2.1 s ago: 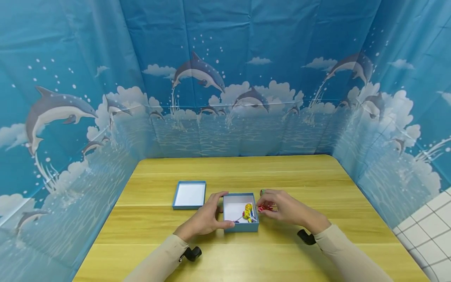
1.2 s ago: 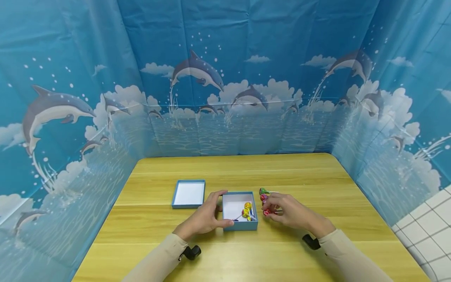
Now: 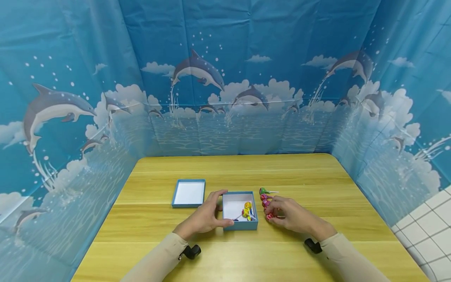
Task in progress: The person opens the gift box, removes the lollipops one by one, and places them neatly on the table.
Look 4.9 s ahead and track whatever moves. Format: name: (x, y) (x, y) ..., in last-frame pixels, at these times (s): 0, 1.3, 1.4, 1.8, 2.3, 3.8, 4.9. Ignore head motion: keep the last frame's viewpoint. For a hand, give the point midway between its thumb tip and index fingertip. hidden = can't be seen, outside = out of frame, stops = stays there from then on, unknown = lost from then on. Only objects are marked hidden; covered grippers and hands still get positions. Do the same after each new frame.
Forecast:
yellow lollipop: (245, 213) (245, 213) (245, 213) (245, 213) (245, 213) (245, 213) (234, 207)
right hand: (274, 218) (275, 218) (275, 217) (275, 216) (271, 210) (250, 215) (240, 210)

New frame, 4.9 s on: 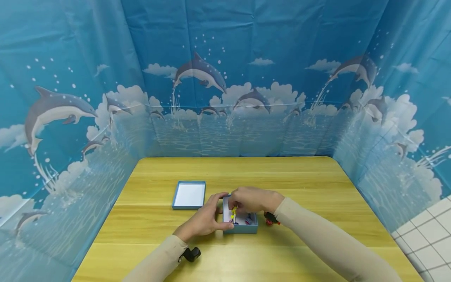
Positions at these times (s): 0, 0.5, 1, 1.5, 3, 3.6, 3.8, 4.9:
yellow lollipop: (234, 210) (235, 201) (242, 195) (255, 188) (283, 191) stops
right hand: (241, 213) (240, 204) (247, 196) (260, 190) (287, 192) (290, 194) (290, 194) (283, 193)

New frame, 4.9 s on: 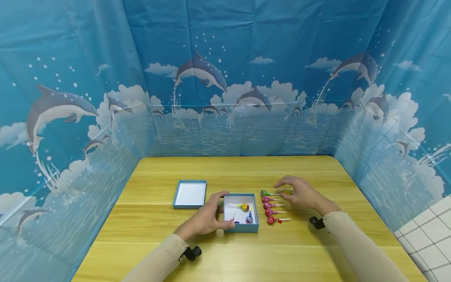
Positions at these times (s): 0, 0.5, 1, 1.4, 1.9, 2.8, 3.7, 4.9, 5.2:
pink lollipop: (232, 220) (232, 220) (232, 220) (232, 220) (232, 220) (228, 217) (232, 206) (244, 198) (250, 196)
right hand: (283, 192) (269, 195) (253, 204) (242, 213) (236, 219) (240, 215) (242, 204) (255, 195) (261, 194)

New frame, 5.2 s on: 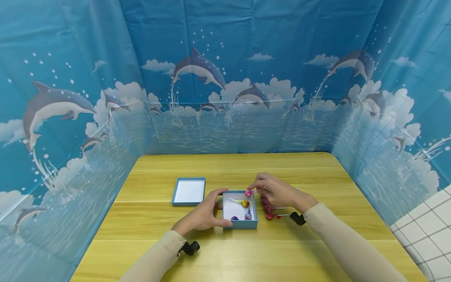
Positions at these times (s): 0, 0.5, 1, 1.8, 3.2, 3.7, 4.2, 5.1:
pink lollipop: (249, 193) (260, 189) (272, 189) (287, 194) stops
right hand: (260, 191) (272, 189) (284, 190) (300, 195) (300, 195) (293, 192) (279, 193) (252, 204)

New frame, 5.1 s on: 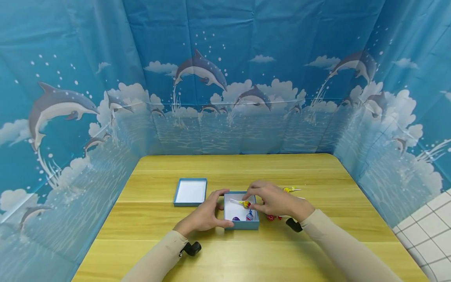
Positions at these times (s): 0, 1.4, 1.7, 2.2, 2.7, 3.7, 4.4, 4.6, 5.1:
dark purple lollipop: (236, 219) (232, 215) (233, 209) (236, 197) (242, 195) (259, 195) (271, 196) (274, 197) (281, 197)
right hand: (253, 205) (238, 216) (238, 210) (242, 198) (246, 197) (262, 196) (274, 198) (278, 199) (285, 198)

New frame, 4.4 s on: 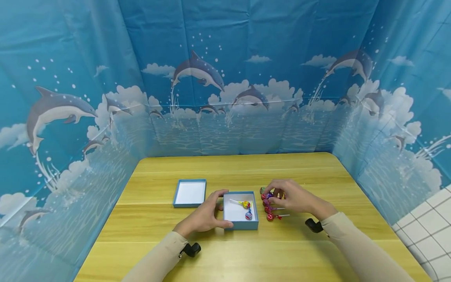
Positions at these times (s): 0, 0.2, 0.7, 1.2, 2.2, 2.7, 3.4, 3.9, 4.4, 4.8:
dark purple lollipop: (270, 196) (273, 196) (280, 196) (286, 198) (292, 202) (291, 203) (290, 203) (290, 203) (290, 203) hidden
right hand: (273, 197) (276, 198) (284, 197) (290, 198) (297, 203) (297, 205) (295, 204) (296, 203) (293, 200) (285, 199)

